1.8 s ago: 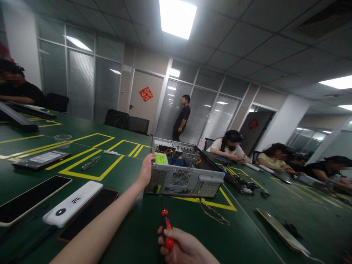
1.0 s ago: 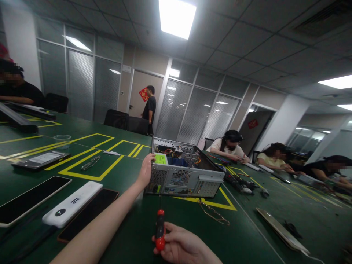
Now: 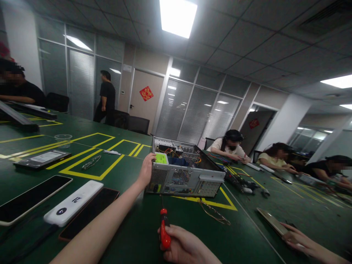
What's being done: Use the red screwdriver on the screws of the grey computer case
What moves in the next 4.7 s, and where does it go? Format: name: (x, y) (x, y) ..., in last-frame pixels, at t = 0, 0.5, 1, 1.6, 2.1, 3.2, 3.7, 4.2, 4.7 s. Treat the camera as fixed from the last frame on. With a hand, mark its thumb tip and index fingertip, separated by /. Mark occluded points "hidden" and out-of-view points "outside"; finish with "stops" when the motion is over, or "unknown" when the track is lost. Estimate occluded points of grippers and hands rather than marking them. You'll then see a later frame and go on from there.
red and black screwdriver: (164, 221) (160, 224) (161, 206) (161, 206) (160, 207) (165, 202) (167, 201) (161, 200) (160, 198)
right hand: (164, 227)/(159, 228) (159, 251)/(154, 237) (159, 214)/(155, 215) (160, 213)/(156, 215) (159, 214)/(156, 216) (169, 199)/(158, 205) (168, 198)/(163, 205) (161, 196)/(159, 206) (162, 193)/(158, 201)

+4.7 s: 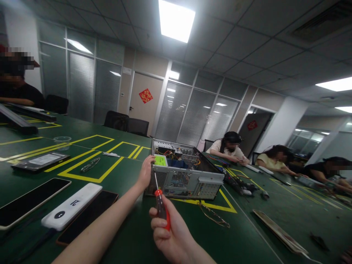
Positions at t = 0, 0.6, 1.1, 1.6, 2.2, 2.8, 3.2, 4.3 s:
red and black screwdriver: (159, 201) (160, 203) (160, 202) (155, 204) (157, 201) (160, 203) (158, 204) (162, 229)
right hand: (161, 196)/(157, 204) (162, 195)/(157, 202) (159, 195)/(155, 203) (158, 200)/(147, 203) (160, 197)/(147, 200) (161, 196)/(151, 200) (160, 198)/(152, 204) (155, 220)/(155, 229)

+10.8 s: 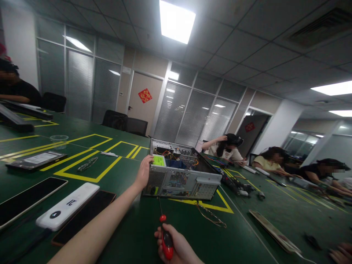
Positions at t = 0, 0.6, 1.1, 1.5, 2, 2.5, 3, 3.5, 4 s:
red and black screwdriver: (164, 227) (165, 227) (166, 226) (163, 227) (168, 218) (173, 209) (174, 208) (173, 204) (175, 206)
right hand: (163, 223)/(159, 229) (161, 223)/(161, 230) (162, 220)/(162, 228) (164, 222)/(159, 231) (164, 212)/(160, 221) (175, 207)/(171, 210) (178, 209)/(171, 207) (180, 213)/(169, 204) (182, 209)/(171, 206)

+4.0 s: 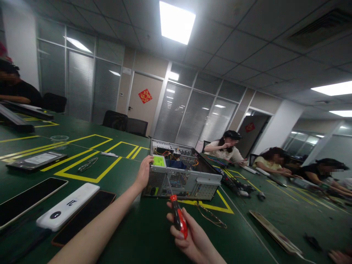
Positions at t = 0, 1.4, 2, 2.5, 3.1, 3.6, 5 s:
right hand: (182, 209)/(171, 206) (178, 221)/(167, 210) (185, 211)/(178, 213) (185, 220)/(173, 208) (182, 215)/(172, 212) (177, 224)/(166, 210) (182, 210)/(173, 216)

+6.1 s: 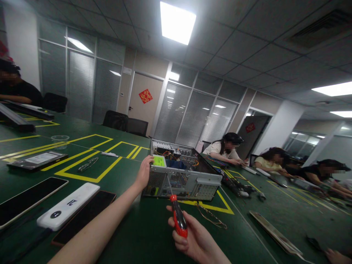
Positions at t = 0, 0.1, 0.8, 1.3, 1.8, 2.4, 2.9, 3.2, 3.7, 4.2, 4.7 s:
red and black screwdriver: (175, 205) (171, 207) (154, 229) (150, 226) (151, 225) (151, 226) (149, 226) (152, 225) (141, 227) (138, 225) (133, 225)
right hand: (183, 211)/(169, 208) (180, 216)/(168, 208) (161, 243)/(152, 233) (156, 237)/(148, 228) (157, 236)/(149, 228) (157, 238)/(148, 228) (150, 240)/(145, 234) (149, 230)/(149, 234) (142, 247)/(135, 234) (127, 225)/(125, 236) (129, 249)/(122, 241)

